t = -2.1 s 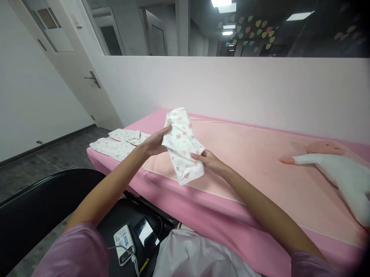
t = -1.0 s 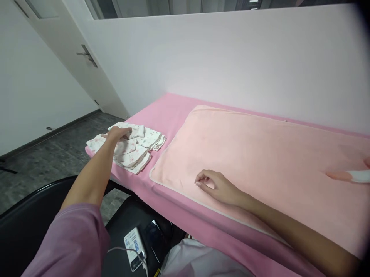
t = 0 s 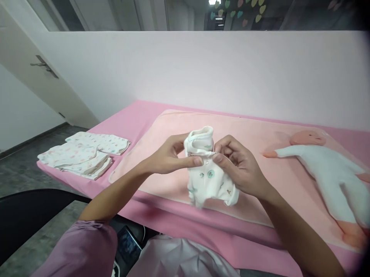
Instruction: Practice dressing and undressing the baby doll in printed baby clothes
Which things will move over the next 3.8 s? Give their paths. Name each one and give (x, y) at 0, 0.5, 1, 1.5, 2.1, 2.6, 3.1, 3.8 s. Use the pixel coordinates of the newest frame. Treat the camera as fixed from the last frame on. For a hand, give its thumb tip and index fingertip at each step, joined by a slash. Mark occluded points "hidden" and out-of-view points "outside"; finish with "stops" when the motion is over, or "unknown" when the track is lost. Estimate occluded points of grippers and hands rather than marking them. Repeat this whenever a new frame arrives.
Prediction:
green-print baby shirt: (208, 171) (219, 156) (219, 160) (213, 158) (213, 157) (220, 160) (219, 157) (220, 156)
left hand: (201, 159)/(198, 153) (206, 136)/(196, 136) (195, 140)/(189, 140) (191, 134)/(183, 130) (221, 143)/(217, 141) (233, 133)/(231, 139) (218, 142)/(214, 139) (198, 128)/(196, 133)
right hand: (216, 156)/(219, 157) (245, 144)/(250, 145) (245, 149)/(249, 152) (244, 145)/(248, 142) (212, 165)/(217, 167) (256, 163)/(259, 167) (216, 161)/(220, 164) (190, 145)/(187, 143)

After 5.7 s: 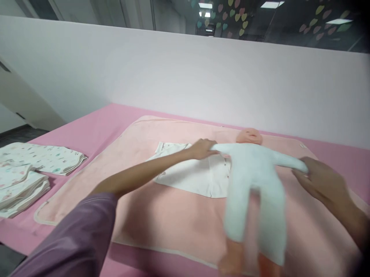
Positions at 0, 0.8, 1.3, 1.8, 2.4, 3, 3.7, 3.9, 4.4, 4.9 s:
baby doll with white body: (253, 171) (190, 165) (192, 166) (200, 168) (192, 168) (189, 163) (187, 165) (183, 164) (188, 167) (186, 168)
green-print baby shirt: (194, 171) (194, 171) (181, 172) (184, 172) (183, 169) (218, 178) (214, 181) (212, 179) (213, 172) (212, 167)
left hand: (222, 152)/(217, 149) (161, 162)/(164, 157) (171, 162)/(167, 161) (177, 149)/(175, 150) (175, 141)/(171, 143) (186, 140)/(184, 140) (221, 156)/(212, 154) (218, 154)/(207, 152) (217, 155)/(216, 154) (178, 152)/(178, 149)

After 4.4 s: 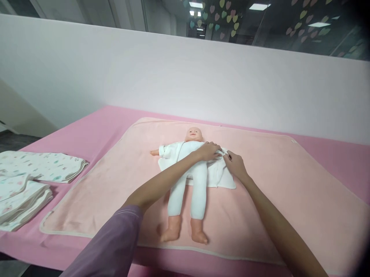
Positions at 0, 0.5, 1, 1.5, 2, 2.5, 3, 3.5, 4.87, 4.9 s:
green-print baby shirt: (213, 171) (213, 166) (194, 159) (194, 160) (195, 166) (195, 168) (197, 167) (197, 166) (196, 160) (195, 160)
left hand: (219, 155)/(218, 154) (183, 154)/(183, 151) (176, 164)/(174, 166) (176, 177)/(176, 175) (172, 157)/(174, 154) (190, 150)/(194, 144) (163, 159)/(166, 153) (174, 159)/(174, 154) (167, 178)/(171, 176) (167, 179)/(170, 177)
right hand: (227, 158)/(231, 163) (219, 169)/(224, 169) (201, 173)/(205, 176) (209, 185)/(209, 184) (218, 170)/(212, 162) (204, 152)/(200, 143) (222, 165)/(222, 162) unknown

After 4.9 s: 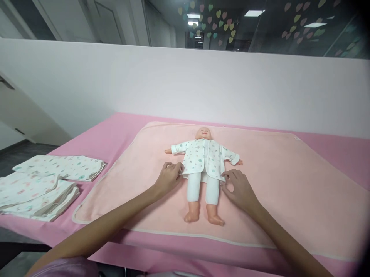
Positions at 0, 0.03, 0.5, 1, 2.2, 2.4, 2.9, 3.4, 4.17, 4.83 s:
green-print baby pants: (64, 166) (64, 166) (64, 166) (80, 167) outside outside outside (198, 228) (210, 165) (220, 164)
left hand: (179, 174)/(182, 172) (178, 175)/(181, 173) (200, 193)/(206, 185) (103, 171)/(91, 169) outside outside outside (218, 192)/(229, 166) (213, 131)/(209, 128) (213, 130)/(210, 131)
right hand: (226, 184)/(224, 178) (225, 184)/(222, 179) (206, 182)/(207, 177) (224, 276)/(213, 270) outside outside outside (252, 193)/(273, 179) (226, 145)/(224, 134) (251, 139)/(242, 144)

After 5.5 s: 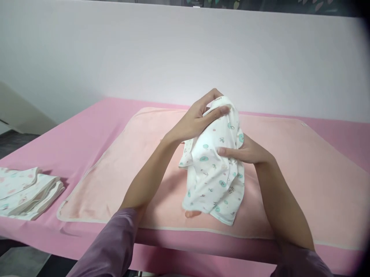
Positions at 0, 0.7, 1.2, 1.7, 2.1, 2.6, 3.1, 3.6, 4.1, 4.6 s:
green-print baby pants: (217, 162) (224, 150) (225, 152) (216, 184) (200, 208) (198, 208) (198, 210) (203, 192) (208, 192) (209, 191)
left hand: (233, 109)/(226, 111) (218, 135)/(214, 133) (223, 132)/(220, 131) (198, 190)/(203, 175) (195, 223)/(192, 207) (186, 217)/(183, 214) (189, 219)/(187, 217) (185, 192)/(184, 180) (219, 178)/(217, 177) (216, 170)/(213, 174)
right hand: (223, 151)/(212, 127) (225, 147)/(213, 139) (234, 159)/(217, 138) (228, 210)/(210, 182) (209, 216)/(204, 206) (204, 210)/(208, 210) (201, 212)/(198, 200) (210, 192)/(214, 184) (219, 165)/(206, 173) (226, 166)/(217, 170)

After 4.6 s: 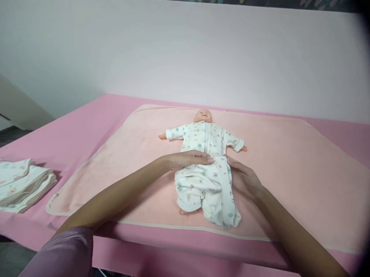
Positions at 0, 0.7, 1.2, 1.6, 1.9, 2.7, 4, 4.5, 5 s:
green-print baby pants: (207, 187) (206, 194) (207, 191) (207, 187) (207, 185) (210, 196) (209, 196) (210, 198) (216, 210)
left hand: (216, 163)/(213, 169) (208, 186)/(214, 181) (211, 172)/(215, 174) (211, 177)/(217, 172) (207, 191)/(210, 188) (204, 201)/(213, 192) (213, 190)/(216, 180) (211, 213)/(216, 193) (213, 209)/(218, 194)
right hand: (226, 161)/(217, 165) (223, 196)/(212, 190) (221, 187)/(211, 181) (223, 184)/(219, 188) (223, 168)/(213, 174) (230, 218)/(218, 203) (227, 224)/(210, 182) (219, 203)/(217, 186) (224, 223)/(232, 214)

